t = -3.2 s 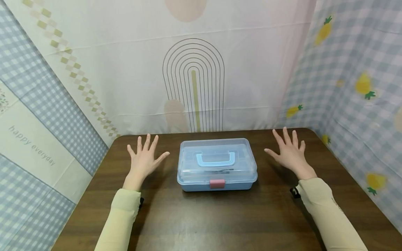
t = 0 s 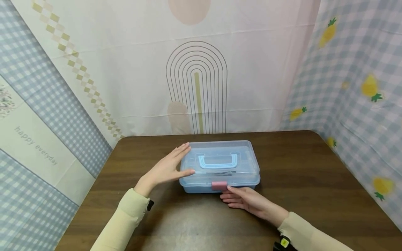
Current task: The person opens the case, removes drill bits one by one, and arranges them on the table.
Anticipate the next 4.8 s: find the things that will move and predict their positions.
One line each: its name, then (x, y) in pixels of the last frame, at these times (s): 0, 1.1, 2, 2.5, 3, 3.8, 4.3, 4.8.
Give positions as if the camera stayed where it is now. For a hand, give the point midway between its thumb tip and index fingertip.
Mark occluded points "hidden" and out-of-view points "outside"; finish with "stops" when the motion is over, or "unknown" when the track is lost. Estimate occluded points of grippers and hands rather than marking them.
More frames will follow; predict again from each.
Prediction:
right hand: (227, 189) (226, 188) (225, 190) (224, 188) (224, 187) (224, 197) (224, 198) (226, 195)

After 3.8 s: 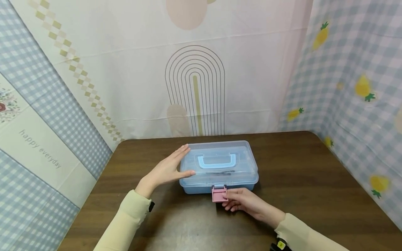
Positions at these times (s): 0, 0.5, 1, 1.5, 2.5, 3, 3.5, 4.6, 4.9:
right hand: (223, 197) (224, 198) (226, 195) (229, 193) (255, 184) (250, 173) stops

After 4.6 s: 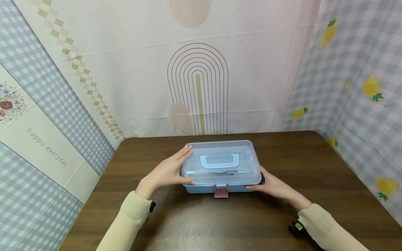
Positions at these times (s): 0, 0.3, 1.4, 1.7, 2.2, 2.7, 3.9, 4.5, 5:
blue plastic toolbox with clear lid: (221, 168) (221, 168) (221, 167) (221, 167) (220, 165) (220, 165) (220, 161) stops
left hand: (195, 166) (195, 165) (194, 151) (194, 148) (193, 142) (194, 138) (192, 123) (193, 121) (193, 120)

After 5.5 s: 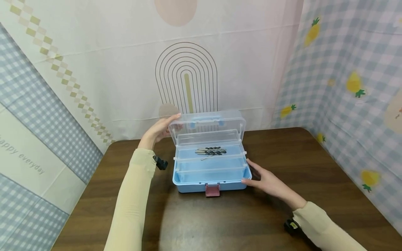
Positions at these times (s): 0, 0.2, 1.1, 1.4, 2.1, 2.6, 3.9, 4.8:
left hand: (183, 118) (183, 117) (179, 116) (177, 116) (180, 123) (181, 127) (183, 136) (182, 136)

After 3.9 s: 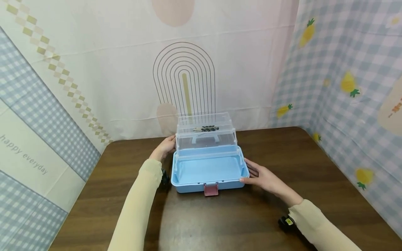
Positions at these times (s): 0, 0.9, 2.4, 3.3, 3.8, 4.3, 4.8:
left hand: (180, 136) (180, 135) (177, 116) (197, 123) (198, 129) stops
right hand: (244, 167) (240, 161) (238, 161) unknown

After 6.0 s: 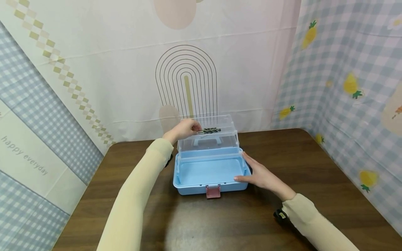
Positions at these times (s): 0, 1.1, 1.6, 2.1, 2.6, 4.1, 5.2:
black and silver drill bit: (208, 130) (205, 122) (189, 118) (164, 116) (154, 121) (156, 155) (158, 153)
left hand: (201, 132) (196, 121) (180, 118) (156, 117) (146, 123) (148, 155) (151, 153)

